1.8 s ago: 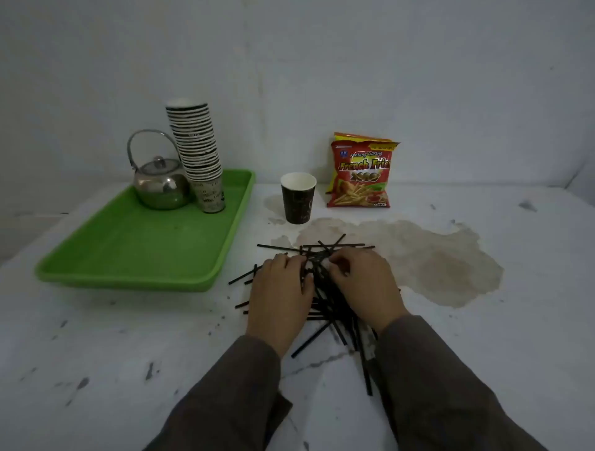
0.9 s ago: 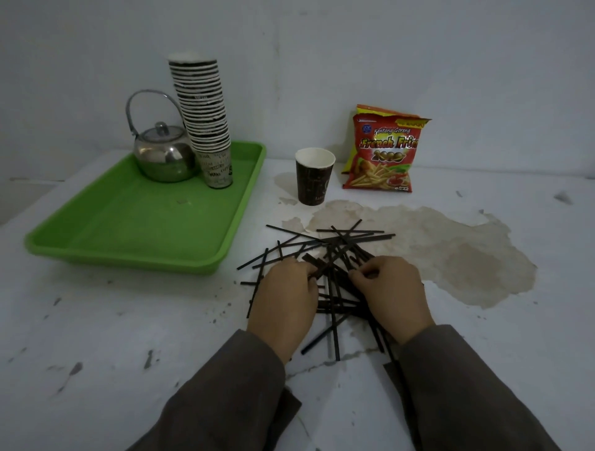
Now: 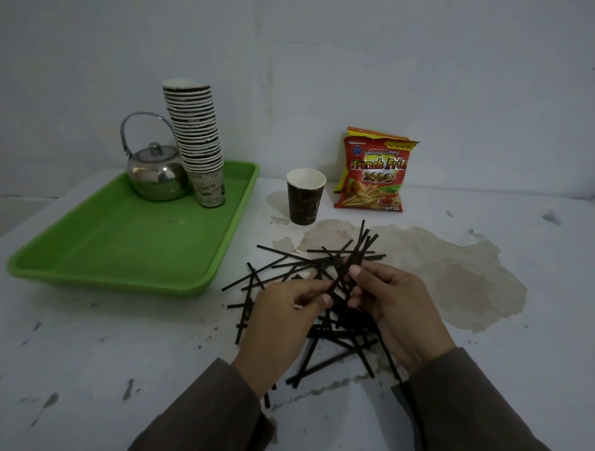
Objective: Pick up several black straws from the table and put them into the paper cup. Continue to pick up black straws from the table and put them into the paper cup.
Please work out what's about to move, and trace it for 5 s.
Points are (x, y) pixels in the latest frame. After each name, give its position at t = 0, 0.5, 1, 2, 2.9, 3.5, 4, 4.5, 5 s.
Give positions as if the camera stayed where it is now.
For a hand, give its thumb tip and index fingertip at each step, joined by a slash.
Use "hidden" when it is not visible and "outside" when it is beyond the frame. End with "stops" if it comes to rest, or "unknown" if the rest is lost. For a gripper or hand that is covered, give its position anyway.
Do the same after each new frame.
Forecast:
bunch of black straws: (348, 265) (341, 252) (335, 222) (310, 158) (317, 173) stops
bunch of black straws: hidden hidden hidden hidden hidden hidden (312, 318) (310, 286) (303, 282)
left hand: (331, 295)/(347, 280) (306, 269)/(311, 259) (327, 258)/(332, 262) (310, 164)/(303, 162) (310, 243)/(310, 225) (334, 331)/(326, 311) (315, 308)/(320, 308) (311, 289)/(313, 281) (310, 282)/(316, 274)
right hand: (349, 270)/(340, 265) (353, 257)/(347, 250) (329, 221)/(318, 224) (311, 158)/(312, 159) (331, 221)/(327, 216) (331, 337)/(325, 315) (346, 336)/(330, 322) (346, 337)/(341, 332) (329, 362)/(313, 352)

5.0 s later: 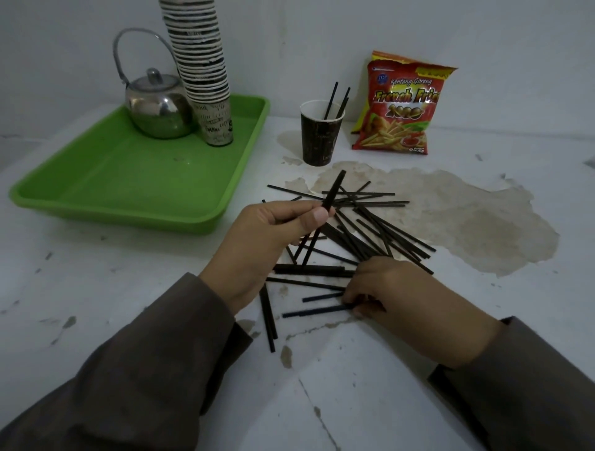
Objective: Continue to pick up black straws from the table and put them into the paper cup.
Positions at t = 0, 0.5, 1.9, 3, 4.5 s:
bunch of black straws: (321, 214) (296, 185) (328, 100) hidden hidden
bunch of black straws: (342, 305) (380, 260) (336, 102) hidden hidden
bunch of black straws: hidden hidden hidden (334, 265) (326, 235)
bunch of black straws: hidden hidden hidden (365, 254) (367, 238)
left hand: (328, 214)/(335, 205) (298, 179)/(303, 172) (323, 86)/(318, 56) (346, 265)/(348, 256) (338, 196)/(337, 176)
right hand: (344, 299)/(327, 289) (362, 251)/(359, 249) (349, 80)/(356, 43) (353, 250)/(349, 228) (364, 240)/(355, 248)

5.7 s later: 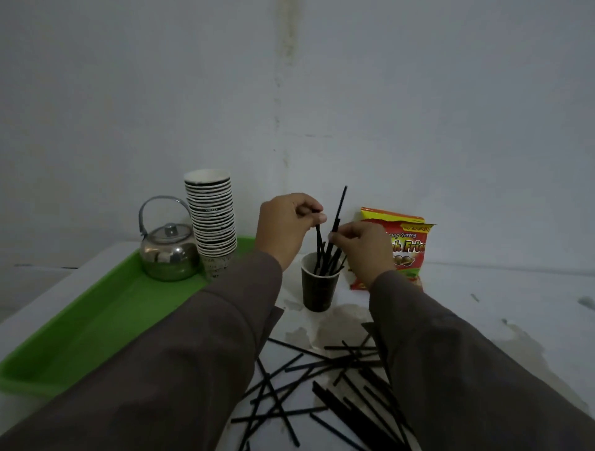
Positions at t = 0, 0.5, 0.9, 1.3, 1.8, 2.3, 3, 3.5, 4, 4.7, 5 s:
bunch of black straws: (319, 240) (318, 261) hidden hidden hidden hidden hidden hidden hidden hidden hidden
bunch of black straws: (335, 231) (328, 258) hidden hidden hidden hidden hidden hidden hidden hidden hidden
bunch of black straws: hidden hidden outside outside outside outside (268, 391) (280, 339) (310, 217) (318, 250) hidden
bunch of black straws: hidden hidden outside outside outside outside outside (347, 403) (354, 215) (327, 244) hidden
left hand: (323, 216)/(322, 211) (315, 243)/(317, 231) (333, 383)/(341, 372) outside outside outside (273, 404)/(280, 378) (279, 348)/(287, 331) (316, 206)/(319, 191) (320, 249)/(327, 228) (307, 243)/(315, 225)
right hand: (331, 232)/(331, 233) (326, 246)/(328, 235) (355, 390)/(350, 385) outside outside outside outside (338, 374)/(321, 386) (348, 215)/(343, 211) (326, 256)/(326, 216) (331, 243)/(326, 227)

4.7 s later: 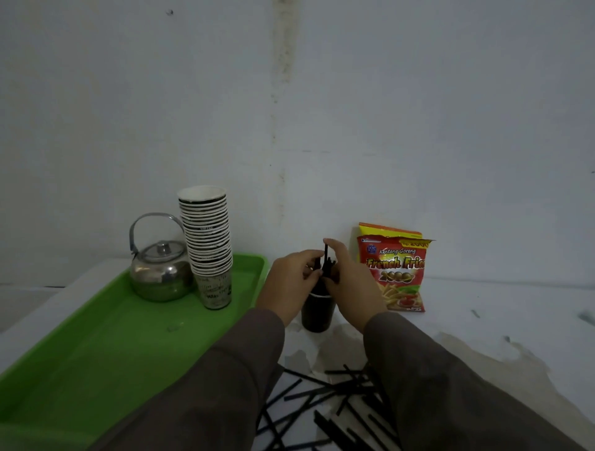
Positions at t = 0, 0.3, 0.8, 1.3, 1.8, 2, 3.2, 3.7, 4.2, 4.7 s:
bunch of black straws: hidden hidden hidden hidden (276, 398) (277, 414) (232, 376) (222, 365) (260, 366) (307, 225)
bunch of black straws: hidden hidden hidden hidden (320, 389) (314, 409) (280, 442) (305, 396) (335, 367) (353, 237)
left hand: (319, 268)/(326, 246) (306, 261)/(313, 242) (264, 393)/(276, 375) (255, 402)/(274, 378) (259, 409)/(263, 417) (260, 411)/(271, 408) (233, 367)/(240, 352) (220, 357)/(226, 340) (263, 360)/(256, 333) (311, 226)/(309, 219)
right hand: (325, 274)/(324, 234) (330, 261)/(325, 245) (298, 355)/(290, 347) (282, 419)/(278, 423) (321, 397)/(318, 393) (327, 410)/(315, 405) (293, 429)/(277, 422) (311, 401)/(304, 395) (333, 373)/(321, 373) (351, 240)/(339, 239)

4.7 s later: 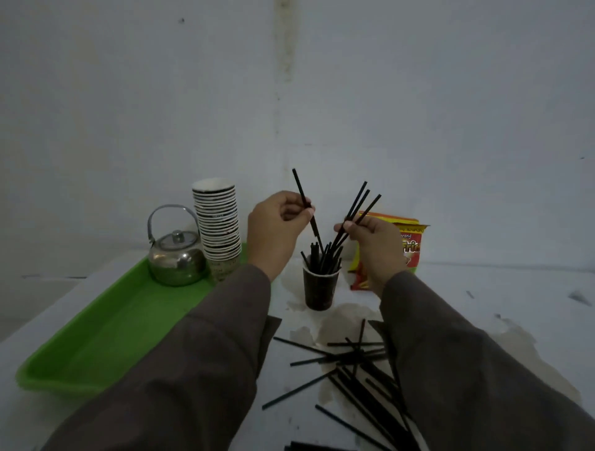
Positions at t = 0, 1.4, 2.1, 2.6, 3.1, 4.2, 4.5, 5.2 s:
bunch of black straws: hidden hidden outside (379, 444) (331, 382) (326, 338) (309, 265) (321, 252)
bunch of black straws: hidden hidden (409, 418) (388, 377) (396, 388) (407, 356) (384, 274) (328, 245)
left hand: (311, 210)/(310, 203) (387, 415)/(386, 401) outside/(379, 450) (374, 434)/(385, 431) (333, 378)/(341, 367) (321, 344)/(330, 333) (309, 261)/(309, 247) (324, 254)/(319, 258)
right hand: (349, 222)/(338, 222) (411, 381)/(405, 381) (396, 415)/(398, 413) (385, 367)/(389, 370) (395, 378)/(392, 381) (400, 356)/(389, 349) (377, 275)/(373, 278) (324, 259)/(324, 263)

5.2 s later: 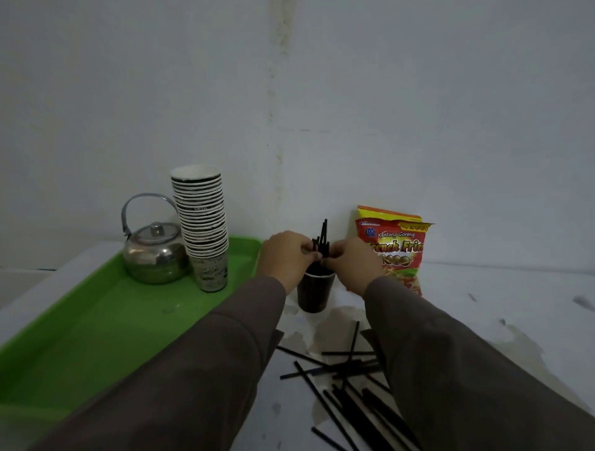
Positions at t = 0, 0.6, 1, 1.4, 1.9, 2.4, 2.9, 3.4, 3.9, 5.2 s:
bunch of black straws: hidden hidden hidden (322, 373) (339, 392) (329, 405) (329, 404) (328, 320) (319, 212) hidden
bunch of black straws: hidden hidden (343, 357) (353, 366) (365, 359) (389, 356) (388, 389) (394, 323) (344, 221) hidden
left hand: (321, 254)/(315, 258) (306, 266)/(312, 249) (320, 351)/(327, 344) (320, 358)/(327, 354) (336, 387)/(343, 382) (327, 396)/(340, 390) (315, 395)/(333, 400) (327, 312)/(341, 303) (318, 208)/(323, 201) (339, 421)/(340, 417)
right hand: (320, 259)/(320, 263) (363, 264)/(355, 256) (355, 350)/(333, 344) (377, 374)/(366, 367) (375, 353)/(363, 346) (405, 348)/(383, 338) (393, 395)/(378, 387) (387, 322)/(379, 324) (340, 219)/(339, 215) (375, 377)/(367, 371)

